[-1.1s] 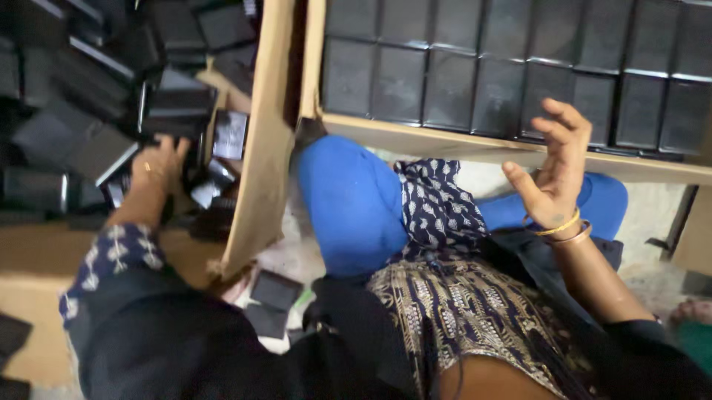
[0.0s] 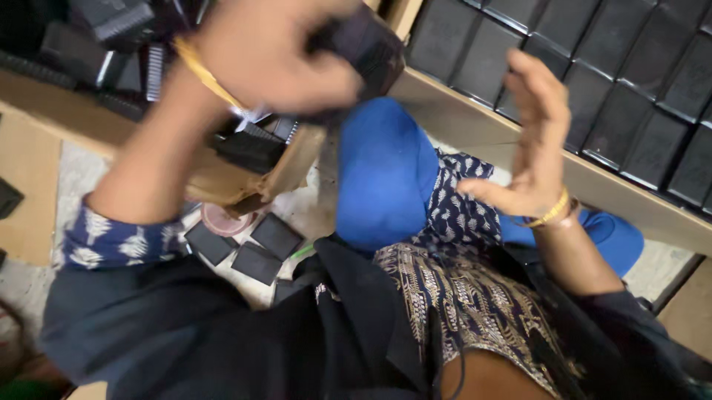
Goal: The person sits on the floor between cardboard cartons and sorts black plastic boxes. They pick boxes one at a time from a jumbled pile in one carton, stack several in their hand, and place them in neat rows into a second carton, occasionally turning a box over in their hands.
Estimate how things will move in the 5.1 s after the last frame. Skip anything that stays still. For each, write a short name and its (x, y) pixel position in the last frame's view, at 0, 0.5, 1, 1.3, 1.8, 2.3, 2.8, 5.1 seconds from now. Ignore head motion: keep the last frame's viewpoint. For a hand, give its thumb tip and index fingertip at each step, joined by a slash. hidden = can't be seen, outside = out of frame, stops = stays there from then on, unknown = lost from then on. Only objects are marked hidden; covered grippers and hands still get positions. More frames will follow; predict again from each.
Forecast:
pair of black plastic boxes: (354, 61) (446, 173) (455, 178) (458, 174) (463, 187) (428, 194) (398, 207) hidden
stack of black plastic boxes: hidden hidden hidden (235, 61) (242, 89) (370, 110) (397, 158) hidden
right hand: (469, 181)/(525, 92) (438, 208)/(434, 157) (444, 211)/(449, 158) (448, 207)/(452, 156) (454, 216)/(460, 165) (421, 213)/(441, 171) (389, 229)/(433, 138) (639, 194)/(700, 154)

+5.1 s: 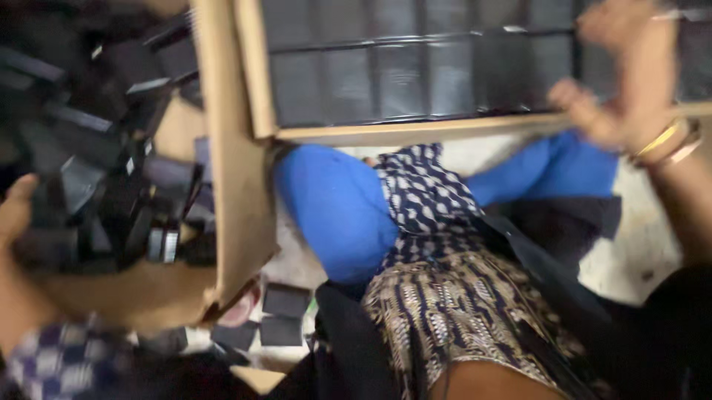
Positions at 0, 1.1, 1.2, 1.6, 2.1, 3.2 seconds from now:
pair of black plastic boxes: hidden (128, 220) (113, 216) (228, 112) (354, 176) (361, 226)
left hand: (90, 199)/outside (119, 224)/(96, 212) (126, 227)/(110, 205) (231, 146)/(166, 94) unknown
right hand: (564, 104)/(597, 39) (436, 109)/(437, 75) (437, 108)/(437, 74) (361, 185)/(349, 78) (388, 186)/(342, 151) (373, 245)/(333, 216)

